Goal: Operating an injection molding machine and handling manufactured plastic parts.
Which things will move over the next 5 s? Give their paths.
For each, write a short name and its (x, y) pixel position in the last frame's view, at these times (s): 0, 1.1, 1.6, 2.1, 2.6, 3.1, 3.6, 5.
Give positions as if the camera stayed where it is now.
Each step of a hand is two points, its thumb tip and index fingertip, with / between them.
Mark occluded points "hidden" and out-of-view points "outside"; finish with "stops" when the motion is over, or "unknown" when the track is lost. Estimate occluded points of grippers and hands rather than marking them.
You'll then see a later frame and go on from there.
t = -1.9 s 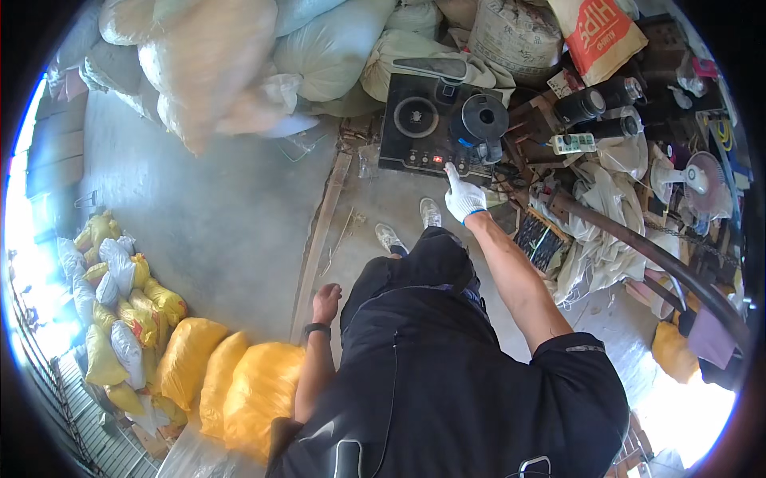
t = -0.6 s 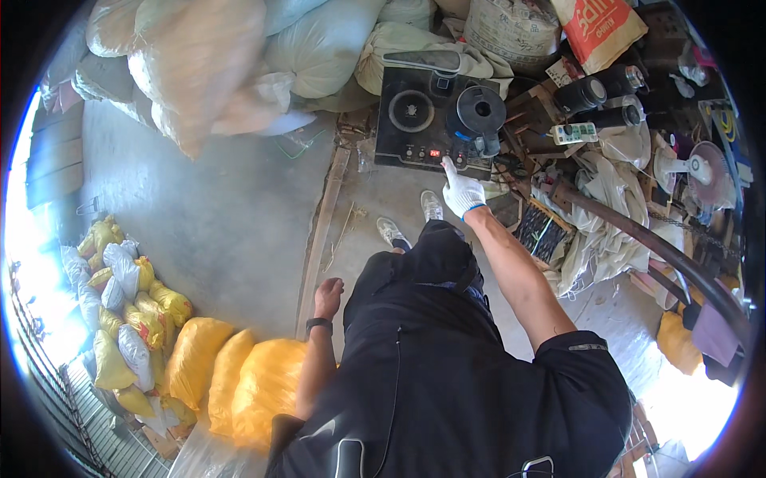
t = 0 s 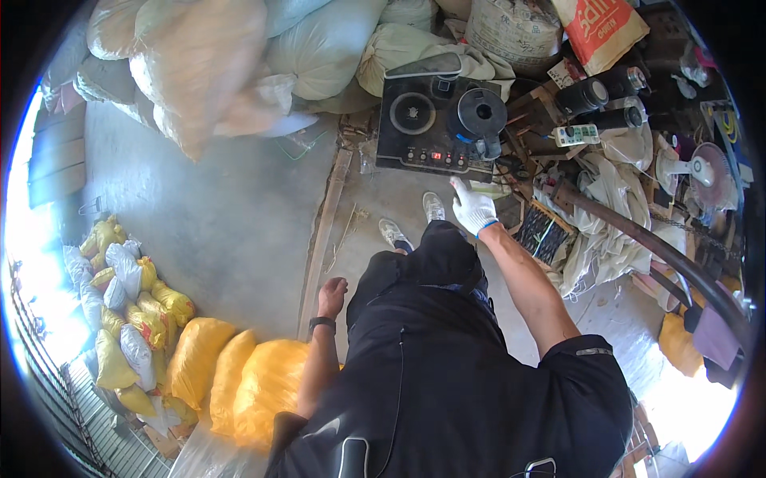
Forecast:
orange-handled pliers: hidden hidden (469, 377) (481, 393) (510, 394) (532, 395) (582, 402) (663, 338)
left hand: (343, 280)/(344, 280) (345, 236)/(342, 234) (397, 273)/(394, 270) (479, 296)/(473, 290) (585, 316)/(582, 310) (589, 331)/(584, 325) (612, 329)/(608, 323) (661, 283)/(656, 281)
right hand: (456, 200)/(453, 180) (449, 366)/(448, 367) (477, 363)/(477, 360) (491, 385)/(492, 384) (487, 392)/(484, 391) (537, 394)/(535, 394) (588, 397)/(589, 395) (664, 331)/(664, 331)

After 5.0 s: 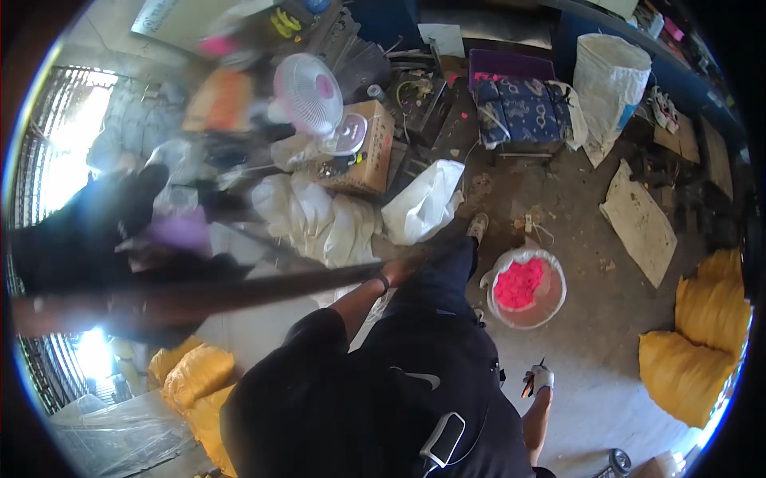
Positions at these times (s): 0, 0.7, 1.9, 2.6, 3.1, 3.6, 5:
orange-handled pliers: (531, 380) (552, 303) (529, 134) (524, 68) (518, 29) outside outside
left hand: (414, 272)/(407, 271) (404, 201)/(401, 206) (380, 141)/(381, 146) (390, 136)/(392, 140) (409, 100)/(411, 103) (415, 83)/(414, 85) (431, 36)/(433, 35)
right hand: (533, 367)/(533, 366) (548, 285)/(547, 287) (527, 133)/(531, 134) (517, 91)/(519, 91) (511, 29)/(512, 30) outside outside

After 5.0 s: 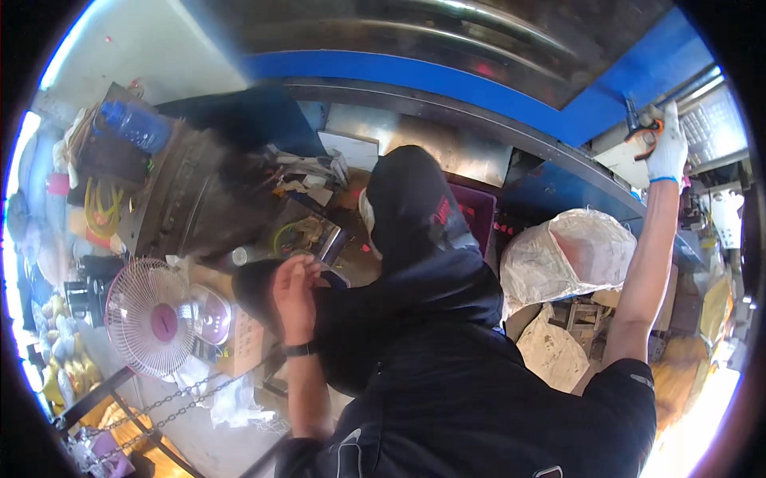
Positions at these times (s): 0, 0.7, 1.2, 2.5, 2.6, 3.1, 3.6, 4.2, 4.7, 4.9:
orange-handled pliers: (646, 131) (573, 91) (519, 154) hidden hidden outside outside outside outside outside
blue sliding safety door with window: (467, 36) outside outside outside outside outside (188, 4) (183, 7) outside outside
left hand: (297, 266)/(302, 257) (371, 155)/(370, 140) (460, 39)/(436, 17) (397, 17)/(393, 23) (400, 17)/(396, 23) (384, 11)/(380, 17) (391, 12)/(386, 18) (395, 17)/(379, 22) (401, 14)/(391, 20) (392, 18)/(380, 23)
right hand: (671, 106)/(654, 105) (589, 52)/(568, 57) (513, 141)/(511, 134) outside outside outside outside outside outside outside

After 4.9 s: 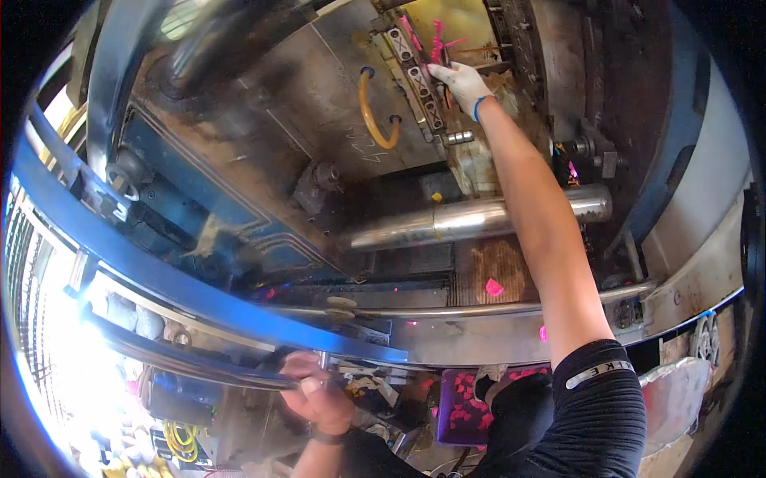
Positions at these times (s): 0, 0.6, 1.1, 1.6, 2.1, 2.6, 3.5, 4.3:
orange-handled pliers: (446, 62) (430, 36) (420, 23) (413, 24) (425, 18) (458, 71) (670, 381) (558, 460)
blue sliding safety door with window: (180, 287) (182, 297) (176, 301) (174, 305) (173, 292) (144, 279) (219, 317) (258, 312)
pink plastic runner sprue: (438, 44) (424, 26) (408, 37) (398, 42) (412, 39) (436, 50) hidden hidden
left hand: (309, 381)/(308, 376) (306, 378)/(309, 376) (308, 382)/(312, 382) (307, 382)/(310, 381) (308, 381)/(309, 377) (317, 372)/(322, 369) (324, 359)/(330, 342) (513, 381)/(507, 369)
right hand: (423, 69)/(433, 66) (413, 42)/(420, 43) (408, 25)/(411, 27) (403, 23)/(403, 31) (399, 23)/(404, 24) (437, 60)/(437, 59) (700, 361)/(698, 340) (559, 459)/(555, 458)

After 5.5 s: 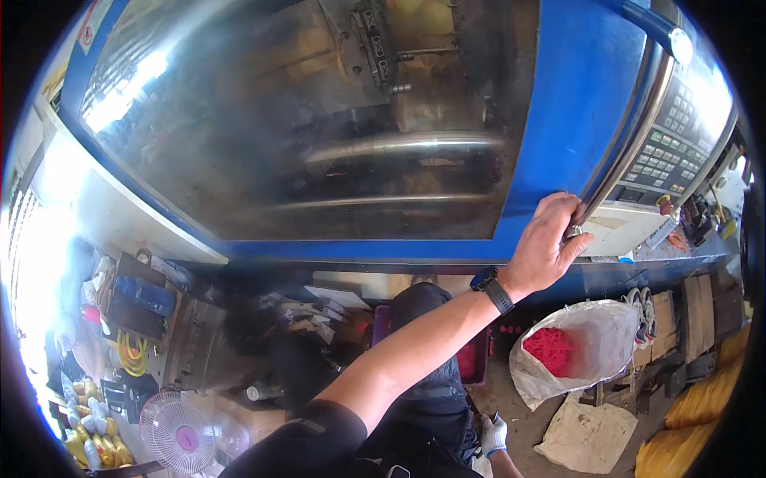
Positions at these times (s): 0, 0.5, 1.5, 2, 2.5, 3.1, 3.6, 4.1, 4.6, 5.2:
orange-handled pliers: (492, 419) (490, 421) (471, 365) (450, 308) (351, 326) (318, 338) (330, 335) (325, 338) (328, 339) (333, 334)
blue sliding safety door with window: (335, 125) (371, 124) (268, 226) stops
left hand: (590, 240)/(580, 207) (610, 242)/(604, 210) (363, 285)/(368, 282) (332, 316)/(343, 320) (352, 330)/(356, 333) (387, 348)/(372, 335) (399, 351)/(393, 335) (398, 349)/(387, 331) (401, 350)/(394, 335) (395, 349)/(385, 330)
right hand: (485, 416)/(480, 417) (484, 416)/(479, 416) (501, 405)/(496, 403) (449, 274)/(446, 264) (336, 305)/(336, 306) (302, 326)/(302, 324) (314, 323)/(314, 319) (307, 324)/(308, 322) (314, 322)/(313, 322) (315, 320)/(315, 320)

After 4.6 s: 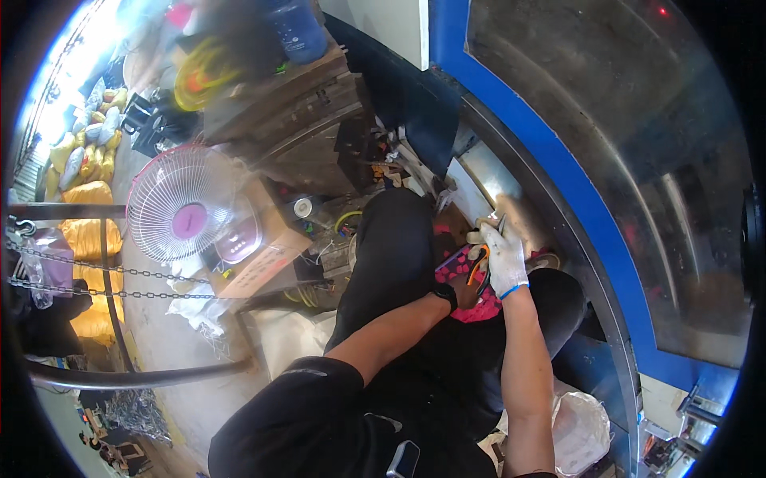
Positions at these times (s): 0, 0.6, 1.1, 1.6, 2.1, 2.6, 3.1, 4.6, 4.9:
orange-handled pliers: (485, 253) (495, 255) (487, 247) (496, 253) (466, 233) (467, 228) (448, 229) (433, 225) (440, 230)
left hand: (480, 296)/(489, 279) (486, 296)/(493, 272) (457, 286)/(468, 276) (466, 295)/(471, 286) (468, 290)/(476, 283) (465, 279)/(469, 272) (469, 274)/(469, 270) (464, 269)/(459, 273) (448, 273)/(449, 278)
right hand: (491, 227)/(485, 223) (495, 227)/(488, 222) (482, 218)/(476, 216) (503, 225)/(493, 230) (465, 233)/(462, 233) (467, 228)/(465, 229) (445, 243)/(446, 244) (447, 258)/(447, 255) (444, 258)/(441, 255)

